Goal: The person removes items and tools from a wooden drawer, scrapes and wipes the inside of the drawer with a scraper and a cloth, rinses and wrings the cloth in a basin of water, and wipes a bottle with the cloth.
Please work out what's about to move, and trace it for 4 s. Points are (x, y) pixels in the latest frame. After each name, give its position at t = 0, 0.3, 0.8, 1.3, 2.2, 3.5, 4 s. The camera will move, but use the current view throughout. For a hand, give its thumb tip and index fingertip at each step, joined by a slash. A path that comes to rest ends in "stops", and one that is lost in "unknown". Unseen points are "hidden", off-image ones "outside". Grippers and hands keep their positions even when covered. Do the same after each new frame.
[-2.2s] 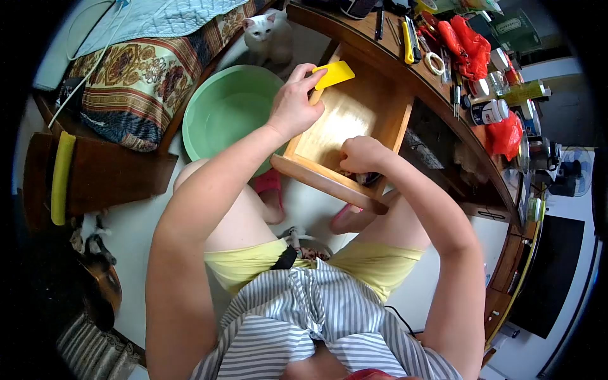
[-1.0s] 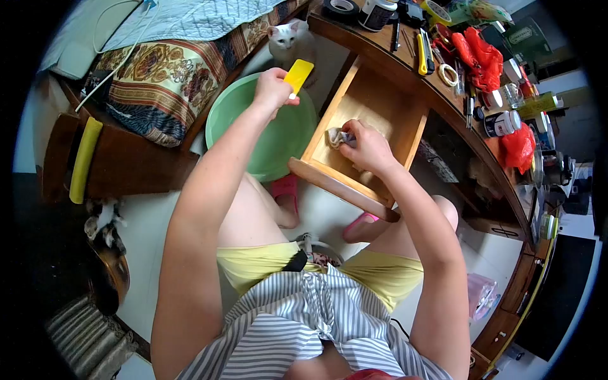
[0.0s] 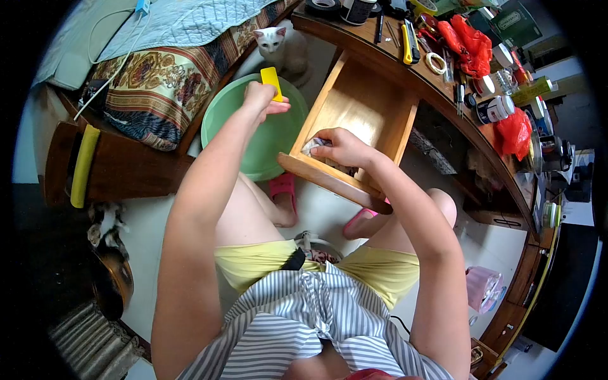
yellow plastic scraper: (271, 82) (289, 92) (292, 79) (325, 69) (363, 89) (300, 104) (379, 74)
white and blue cloth: (320, 149) (328, 151) (310, 93) (403, 110) (360, 159) stops
left hand: (276, 91)/(275, 92) (301, 99)/(303, 96) (298, 90)/(302, 91) (320, 75)/(324, 74) (344, 76)/(362, 78) (293, 56)/(337, 64) (317, 54)/(349, 61)
right hand: (313, 153)/(316, 146) (319, 142)/(314, 139) (322, 104)/(316, 91) (418, 122)/(410, 110) (378, 107)/(383, 101) (322, 124)/(323, 119) (383, 91)/(388, 89)

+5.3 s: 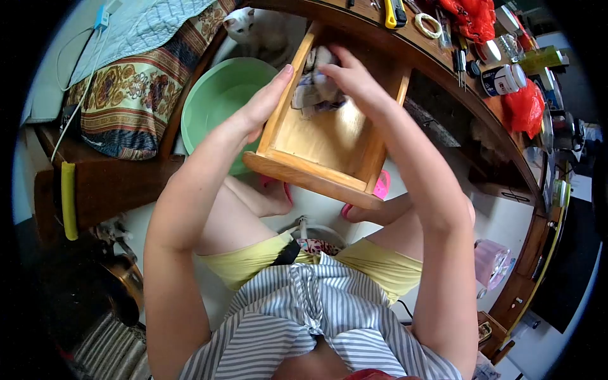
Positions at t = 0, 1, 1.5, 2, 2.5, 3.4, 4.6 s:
white and blue cloth: (318, 84) (302, 137) (310, 138) (350, 178) (379, 167) (305, 142) (234, 111)
wooden drawer: (331, 119) (336, 115) (334, 115) (334, 112) (338, 119) (343, 97) (334, 95)
left hand: (290, 64)/(310, 77) (310, 78)/(306, 77) (307, 80)/(306, 82) (309, 73)/(310, 81) (282, 186)/(275, 111) (292, 139)/(278, 88) (222, 127)/(226, 127)
right hand: (320, 68)/(328, 50) (311, 145)/(292, 128) (336, 129)/(320, 107) (362, 201)/(358, 181) (383, 167)/(379, 152) (317, 166)/(305, 147) (237, 137)/(237, 122)

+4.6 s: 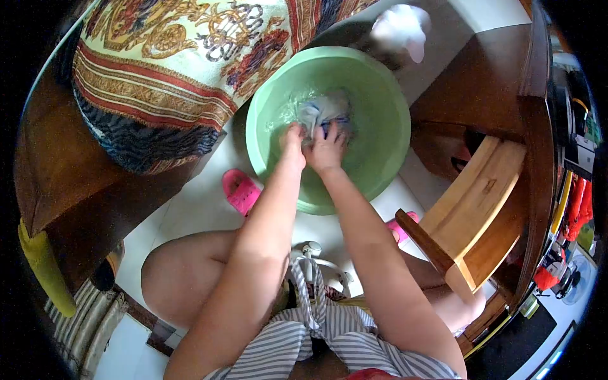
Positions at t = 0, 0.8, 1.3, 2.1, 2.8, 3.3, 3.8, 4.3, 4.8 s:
white and blue cloth: (324, 114) (321, 141) (322, 127) (304, 140) (322, 115) (312, 124) (310, 131) (322, 116) (330, 132)
left hand: (296, 123)/(297, 122) (318, 127)/(318, 127) (311, 113)/(291, 91) (290, 112)/(310, 120) (304, 102)/(288, 97) (295, 109)/(306, 112) (301, 107)/(309, 113) (300, 122)/(297, 109) (312, 143)/(309, 129)
right hand: (310, 145)/(317, 126) (324, 130)/(321, 129) (342, 142)/(360, 117) (303, 154)/(304, 150) (338, 121)/(352, 110) (311, 133)/(322, 118) (301, 136)/(311, 133) (315, 138)/(310, 117) (335, 134)/(338, 122)

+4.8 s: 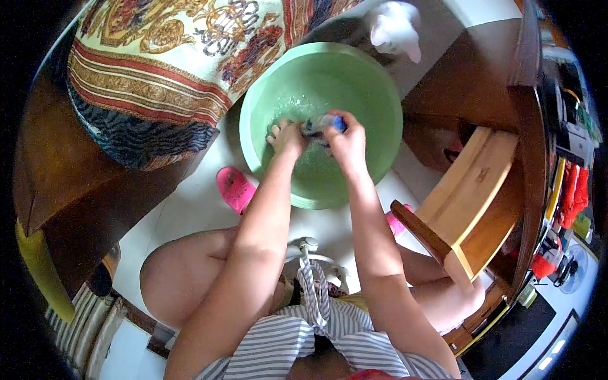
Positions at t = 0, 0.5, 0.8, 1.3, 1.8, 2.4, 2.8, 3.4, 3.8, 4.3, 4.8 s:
white and blue cloth: (323, 127) (318, 135) (332, 144) (343, 135) (330, 169) (353, 158) (355, 157) (381, 165) (373, 243) (386, 168) (390, 149)
left hand: (305, 138)/(302, 125) (316, 117)/(327, 123) (325, 131)/(345, 154) (325, 154)/(329, 131) (335, 160)/(341, 177) (339, 180)/(335, 158) (341, 154)/(345, 148) (350, 157)/(370, 141) (386, 265)/(399, 231) (365, 183)/(400, 109) (369, 150)/(401, 118)
right hand: (328, 128)/(331, 116) (333, 144)/(332, 126) (354, 121)/(334, 113) (335, 125)/(338, 137) (346, 172)/(343, 157) (361, 165)/(370, 158) (344, 166)/(351, 156) (397, 206)/(441, 173) (406, 227)/(417, 202) (392, 165)/(406, 155) (386, 157)/(406, 140)

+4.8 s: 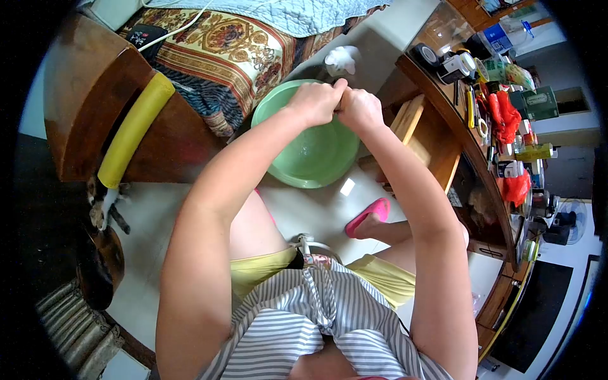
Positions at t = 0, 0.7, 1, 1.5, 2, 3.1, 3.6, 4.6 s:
white and blue cloth: (338, 104) (347, 114) (353, 102) (343, 98) (363, 107) (393, 115) (414, 112) (396, 152)
left hand: (328, 105)/(339, 88) (344, 107)/(346, 104) (347, 89)/(351, 84) (330, 113)/(325, 95) (342, 75)/(355, 80) (388, 103)/(396, 97) (354, 78)/(369, 58) (416, 104)/(416, 94)
right hand: (338, 110)/(346, 101) (332, 123)/(336, 128) (337, 109)/(343, 105) (347, 100)/(351, 92) (395, 107)/(380, 89) (407, 118)/(406, 116) (462, 118)/(456, 121) (401, 198)/(394, 169)

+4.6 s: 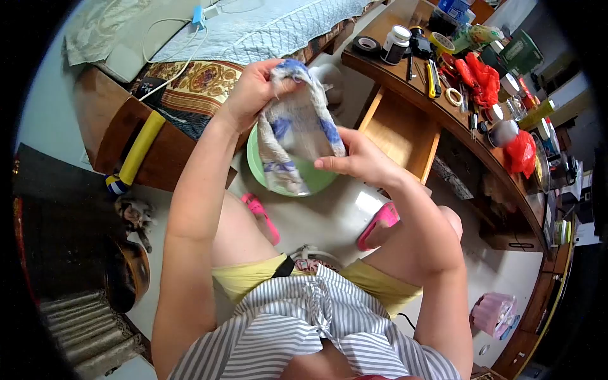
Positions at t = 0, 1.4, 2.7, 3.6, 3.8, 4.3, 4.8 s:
white and blue cloth: (298, 125) (397, 158) (407, 133) (406, 134) (402, 123) (400, 114) (397, 134)
left hand: (299, 82)/(304, 74) (329, 96)/(337, 104) (391, 89)/(386, 90) (396, 106)/(411, 112) (387, 104)/(406, 100) (378, 97)/(402, 97) (383, 105)/(386, 99)
right hand: (315, 165)/(313, 144) (460, 181)/(455, 172) (442, 127)/(437, 121) (464, 109)/(427, 80) (466, 107)/(426, 81) (453, 112)/(419, 99) (429, 123)/(414, 126)

